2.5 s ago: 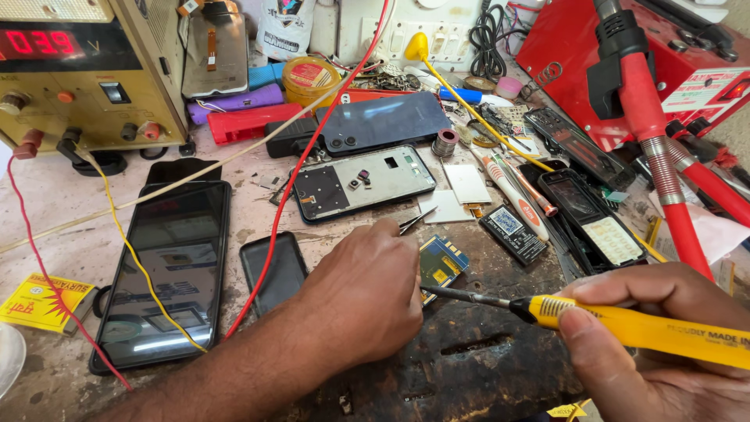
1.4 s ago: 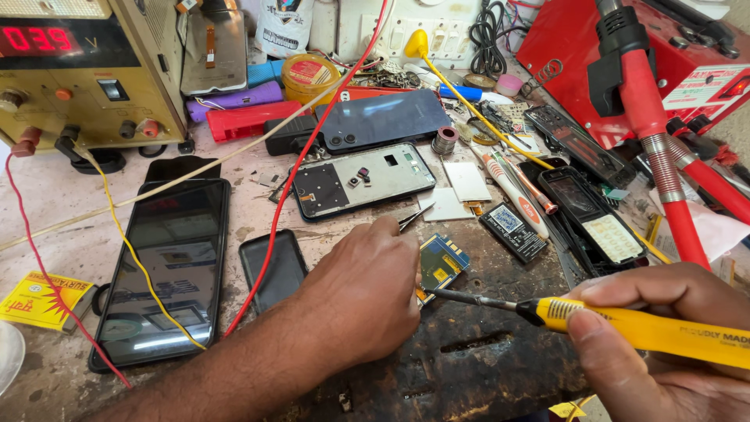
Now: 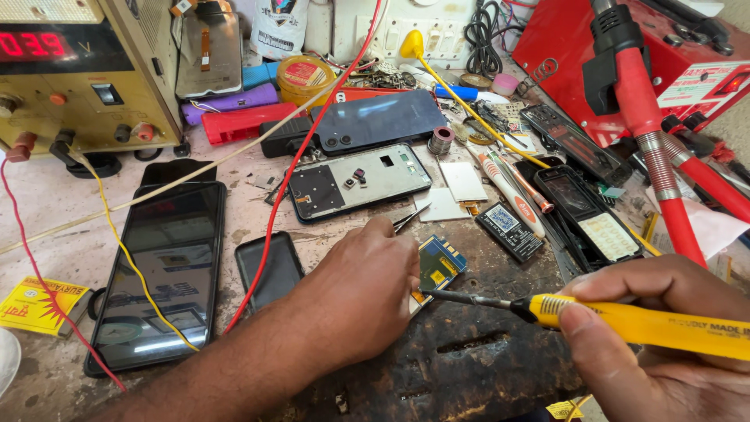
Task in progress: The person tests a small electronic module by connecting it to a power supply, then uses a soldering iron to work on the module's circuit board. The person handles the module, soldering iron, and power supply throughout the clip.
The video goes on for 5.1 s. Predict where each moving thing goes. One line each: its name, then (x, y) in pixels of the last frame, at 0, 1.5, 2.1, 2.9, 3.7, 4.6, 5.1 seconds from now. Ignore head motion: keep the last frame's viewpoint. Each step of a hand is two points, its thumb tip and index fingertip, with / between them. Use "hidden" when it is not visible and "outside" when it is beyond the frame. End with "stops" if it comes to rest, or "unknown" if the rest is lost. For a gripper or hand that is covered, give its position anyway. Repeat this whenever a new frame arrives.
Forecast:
yellow soldering iron: (586, 316) (588, 323) (588, 323) (610, 310) (582, 245) (608, 269) (565, 263)
blue phone circuit board with white keypad area: (430, 272) (429, 273) (428, 273) (411, 285) stops
small LCD panel with orange ribbon cable: hidden hidden hidden (369, 266) (491, 276) stops
left hand: (397, 288)/(402, 284) (397, 292)/(397, 288) (392, 292)/(400, 288) (372, 221)/(378, 217) (490, 282)/(488, 249) (498, 287)/(492, 259) (487, 283)/(488, 246)
right hand: (577, 306)/(593, 292) (579, 312)/(595, 307) (580, 316)/(598, 302) (619, 300)/(630, 291) (517, 285)/(587, 250) (517, 303)/(589, 279) (502, 298)/(561, 275)

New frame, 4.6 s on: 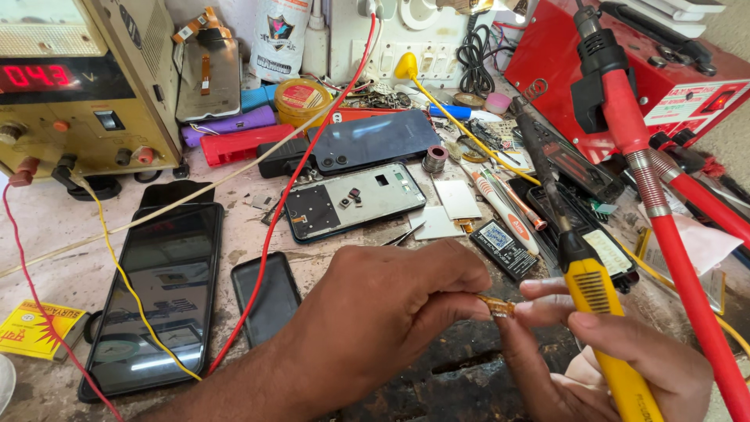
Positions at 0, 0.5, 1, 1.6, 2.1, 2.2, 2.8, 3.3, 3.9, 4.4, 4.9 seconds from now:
yellow soldering iron: (593, 293) (552, 287) (598, 266) (607, 279) (589, 331) (589, 336) (592, 354) (593, 359) (593, 360) (593, 358) (595, 354)
blue phone circuit board with white keypad area: (404, 308) (404, 308) (404, 308) (404, 308) (399, 280) (397, 268) (409, 257) stops
small LCD panel with orange ribbon cable: (483, 304) (479, 303) (392, 221) (447, 198) stops
left hand: (484, 313)/(479, 284) (475, 308)/(476, 271) (392, 187)/(383, 169) (419, 273)/(395, 258) (399, 317)/(386, 258) (400, 303)/(388, 248) (402, 288)/(393, 260) (405, 289)/(393, 263) (405, 288)/(393, 263) (405, 290)/(395, 262) (406, 289)/(393, 269)
right hand: (507, 327)/(574, 303) (493, 321)/(547, 299) (547, 293)/(600, 273) (609, 295)/(628, 265) (595, 311)/(584, 303) (589, 332)/(574, 319) (599, 363)/(586, 340) (608, 377)/(597, 344) (611, 376)/(602, 345) (612, 380)/(601, 347) (611, 367)/(598, 338)

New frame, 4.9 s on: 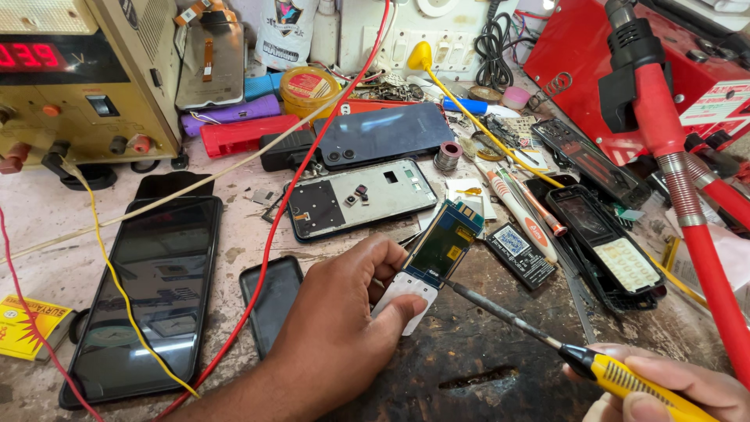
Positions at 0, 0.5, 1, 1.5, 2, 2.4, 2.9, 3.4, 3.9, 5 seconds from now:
right hand: (637, 391)/(623, 358) (638, 388)/(617, 362) (628, 386)/(603, 358) (628, 386)/(604, 358) (627, 384)/(604, 359) (631, 386)/(604, 361) (633, 385)/(604, 357) (632, 372)/(613, 347) (645, 372)/(627, 346) (644, 370)/(627, 343)

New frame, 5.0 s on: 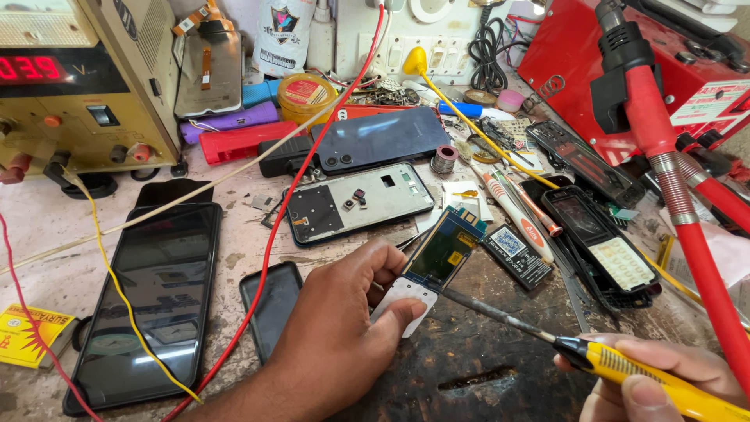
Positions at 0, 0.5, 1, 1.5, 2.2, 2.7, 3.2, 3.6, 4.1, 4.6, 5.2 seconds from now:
right hand: (639, 367)/(621, 340) (649, 372)/(631, 347) (640, 367)/(619, 339) (646, 370)/(634, 343) (646, 370)/(637, 347) (646, 371)/(635, 342) (649, 371)/(642, 351) (654, 370)/(643, 353) (656, 370)/(645, 362) stops

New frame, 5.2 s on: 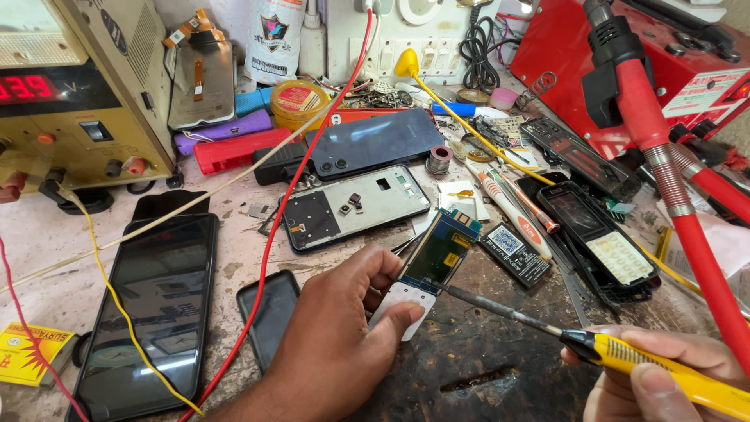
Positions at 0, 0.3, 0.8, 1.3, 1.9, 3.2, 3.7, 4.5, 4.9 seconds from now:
yellow soldering iron: (625, 354) (625, 357) (623, 355) (629, 355) (626, 353) (551, 374) (515, 404) outside (683, 28)
blue phone circuit board with white keypad area: (424, 275) (423, 276) (423, 276) (423, 276) (423, 276) (417, 277) (416, 275) (403, 270) (419, 270)
left hand: (415, 313)/(407, 282) (415, 311)/(406, 281) (414, 313)/(407, 280) (414, 312)/(408, 283) (413, 313)/(408, 280) (410, 314)/(401, 281) (412, 304)/(405, 273) (400, 291)/(395, 264) (410, 290)/(408, 261)
right hand: (655, 363)/(647, 353) (656, 363)/(640, 345) (655, 365)/(645, 354) (665, 366)/(646, 344) (658, 363)/(648, 341) (693, 384)/(679, 364) (722, 418)/(721, 391) outside (650, 33)/(667, 30)

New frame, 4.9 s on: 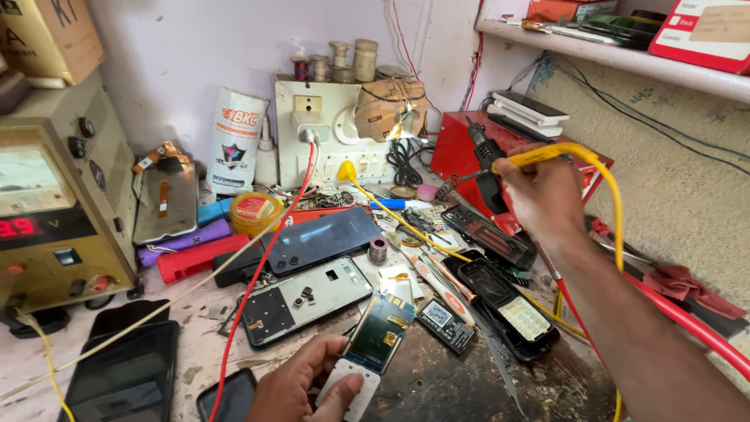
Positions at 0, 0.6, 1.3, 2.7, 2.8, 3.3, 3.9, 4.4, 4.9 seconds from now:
yellow soldering iron: (516, 162) (467, 179) stops
blue phone circuit board with white keypad area: (367, 355) (367, 355) (374, 359) (360, 350) (358, 347) (362, 338) (358, 334) (359, 332) (363, 344)
left hand: (360, 375)/(357, 349) (359, 372)/(353, 352) (363, 377)/(358, 359) (349, 380)/(349, 347) (350, 379)/(350, 343) (354, 385)/(350, 330) (351, 376)/(343, 322) (354, 374)/(344, 324) (355, 376)/(344, 341)
right hand: (498, 165)/(509, 161) (424, 225)/(433, 228) (404, 183)/(406, 179) (387, 195)/(390, 193) (389, 215)/(392, 207) (373, 337)/(361, 342) (385, 354)/(368, 324) (377, 353)/(367, 320) (371, 358)/(364, 336)

